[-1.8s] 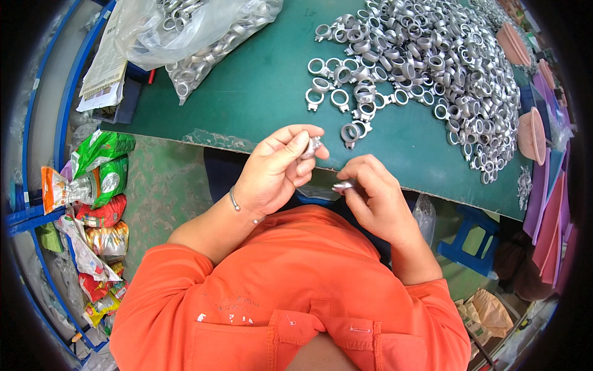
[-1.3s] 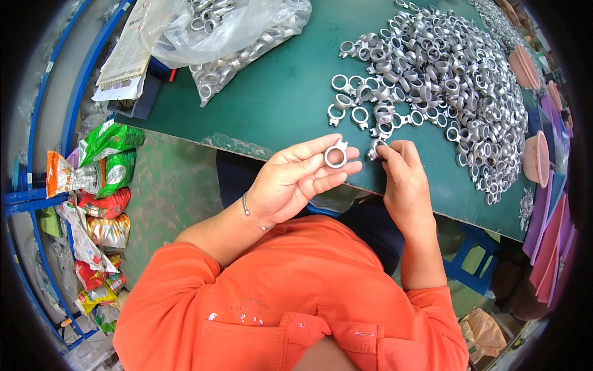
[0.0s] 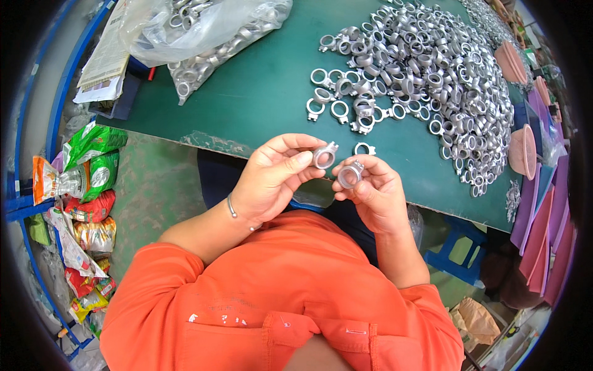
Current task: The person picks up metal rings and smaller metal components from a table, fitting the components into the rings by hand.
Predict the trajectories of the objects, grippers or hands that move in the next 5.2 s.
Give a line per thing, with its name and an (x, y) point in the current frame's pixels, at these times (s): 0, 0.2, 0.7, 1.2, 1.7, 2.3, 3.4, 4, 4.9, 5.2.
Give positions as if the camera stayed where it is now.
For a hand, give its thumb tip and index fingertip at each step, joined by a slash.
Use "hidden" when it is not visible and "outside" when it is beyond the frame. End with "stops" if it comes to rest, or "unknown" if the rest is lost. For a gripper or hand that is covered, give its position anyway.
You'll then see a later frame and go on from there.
silver metal ring: (324, 157) (325, 162) (322, 164) (307, 136) (307, 136) (307, 136) (330, 154) hidden hidden hidden
silver metal ring: (349, 175) (353, 177) (348, 172) (344, 180) (330, 165) (322, 191) hidden hidden hidden hidden
silver metal ring: (363, 149) (363, 149) (363, 149) (363, 149) (361, 161) (355, 188) hidden hidden hidden hidden
silver metal ring: hidden hidden hidden hidden hidden hidden (379, 147) (374, 170) (372, 144) (374, 168)
silver metal ring: (339, 109) (339, 109) (339, 109) (339, 109) (339, 109) (339, 109) (339, 109) (339, 109) (334, 140) (346, 158)
left hand: (303, 153)/(315, 141) (307, 160)/(313, 145) (311, 165)/(310, 151) (335, 192)/(340, 168) (313, 158)/(329, 151) (318, 178)/(323, 173) (318, 156)/(332, 136) (319, 196)/(328, 186) (333, 146)/(336, 133) (339, 160)/(346, 142)
right hand: (358, 184)/(349, 159) (364, 183)/(349, 159) (337, 184)/(358, 159) (342, 188)/(352, 179) (353, 169)/(364, 165) (360, 188)/(350, 173) (387, 141)/(380, 149) (387, 158)/(378, 170) (370, 155)/(377, 151) (379, 174)/(380, 167)

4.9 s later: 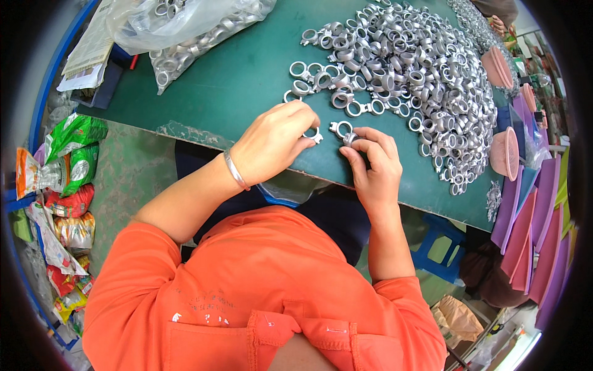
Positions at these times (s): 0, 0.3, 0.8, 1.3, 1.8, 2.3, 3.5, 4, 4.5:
silver metal ring: (350, 139) (351, 162) (342, 190) hidden hidden hidden hidden hidden hidden
silver metal ring: (344, 129) (344, 129) (344, 129) (342, 128) (322, 156) (317, 176) hidden hidden hidden
silver metal ring: (311, 134) (323, 151) (308, 169) (299, 160) (305, 155) (297, 147) hidden hidden hidden
silver metal ring: (291, 96) (291, 96) (291, 96) (291, 96) (291, 96) (291, 96) (291, 96) (291, 96) (275, 126)
silver metal ring: hidden hidden (355, 108) (355, 108) (355, 108) (355, 108) (343, 139) (342, 156) (338, 154)
left hand: (310, 140)/(314, 126) (315, 152)/(324, 135) (309, 164)/(326, 158) (287, 170)/(313, 141) (282, 164)/(309, 136) (281, 148)/(301, 132) (250, 117)/(265, 105) (241, 113)/(251, 99) (282, 136)/(280, 109)
right hand: (348, 150)/(355, 146) (357, 169)/(358, 161) (337, 189)/(332, 180) (346, 142)/(350, 124) (350, 150)/(346, 138) (321, 186)/(323, 171) (345, 159)/(344, 145) (338, 168)/(340, 145) (336, 168)/(340, 146)

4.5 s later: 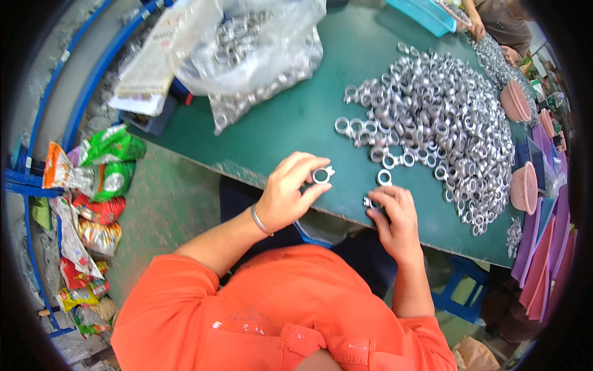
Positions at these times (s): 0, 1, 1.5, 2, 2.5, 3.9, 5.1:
silver metal ring: (372, 201) (378, 219) (346, 242) hidden hidden hidden hidden
silver metal ring: (385, 177) (385, 177) (385, 177) (389, 197) (394, 219) (373, 224) hidden
silver metal ring: hidden hidden hidden hidden (366, 194) (340, 199) (336, 206)
left hand: (326, 184)/(327, 161) (369, 249)/(389, 200) (344, 248)/(356, 240) (370, 180)/(386, 126) (354, 200)/(371, 188) (340, 211)/(343, 190) (329, 217)/(326, 215)
right hand: (370, 212)/(375, 194) (393, 212)/(382, 202) (369, 224)/(369, 227) (379, 205)/(389, 201) (400, 225)/(401, 206) (370, 236)/(385, 224) (378, 189)/(388, 186)

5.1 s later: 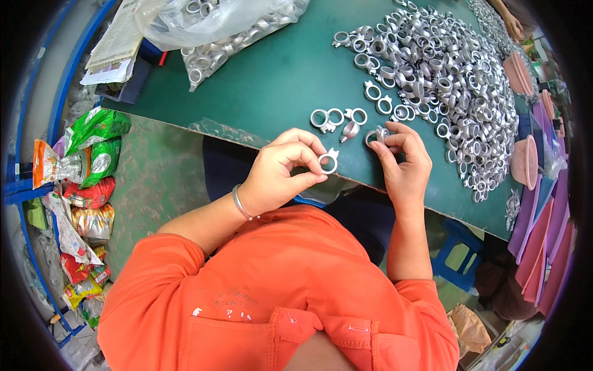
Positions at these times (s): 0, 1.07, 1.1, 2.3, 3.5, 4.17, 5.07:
silver metal ring: (328, 162) (346, 166) (345, 164) hidden hidden hidden hidden
silver metal ring: (376, 137) (370, 176) (369, 177) hidden hidden hidden hidden
silver metal ring: (349, 131) (349, 131) (349, 131) (339, 163) hidden hidden hidden
silver metal ring: hidden (382, 142) (382, 142) (382, 164) hidden hidden hidden
silver metal ring: (319, 118) (319, 118) (319, 118) (319, 118) (319, 118) (332, 148) (313, 156)
silver metal ring: (358, 116) (358, 116) (358, 116) (358, 116) (357, 115) (351, 162) hidden
left hand: (321, 176)/(318, 173) (331, 165)/(341, 149) (329, 162)/(340, 150) (338, 169)/(339, 156) (310, 147)/(331, 132) (321, 152)/(330, 126) (312, 157)/(332, 134)
right hand: (375, 145)/(386, 141) (372, 175)/(367, 162) (372, 175)/(366, 163) (372, 176)/(387, 169) (364, 145)/(363, 126) (358, 172)/(361, 139) (484, 334)/(475, 343)

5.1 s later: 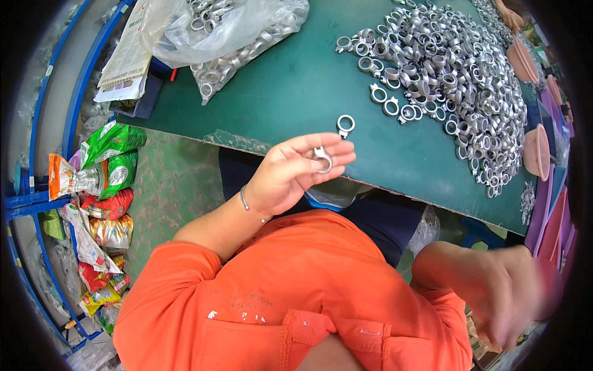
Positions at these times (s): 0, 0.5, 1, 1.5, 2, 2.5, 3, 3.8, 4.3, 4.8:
silver metal ring: (346, 123) (346, 123) (340, 137) (336, 141) (344, 159) (326, 198) hidden hidden hidden hidden
silver metal ring: (391, 108) (391, 108) (391, 108) (381, 120) (373, 161) (345, 204) hidden hidden hidden hidden
silver metal ring: (379, 95) (379, 95) (379, 95) (379, 95) (379, 95) (379, 95) (371, 93) (349, 144) (346, 153) hidden
silver metal ring: hidden hidden hidden hidden (405, 111) (405, 111) (390, 120) (386, 139) stops
silver metal ring: hidden hidden hidden hidden (414, 111) (414, 111) (414, 111) (414, 111) (407, 143) (400, 157)
left hand: (321, 162)/(338, 139) (342, 162)/(358, 148) (325, 145)/(344, 121) (335, 152)/(343, 137) (333, 152)/(353, 142) (316, 197)/(335, 185) (371, 118)/(379, 100) (341, 138)/(347, 132) (344, 155)/(361, 141) (338, 193)/(350, 191)

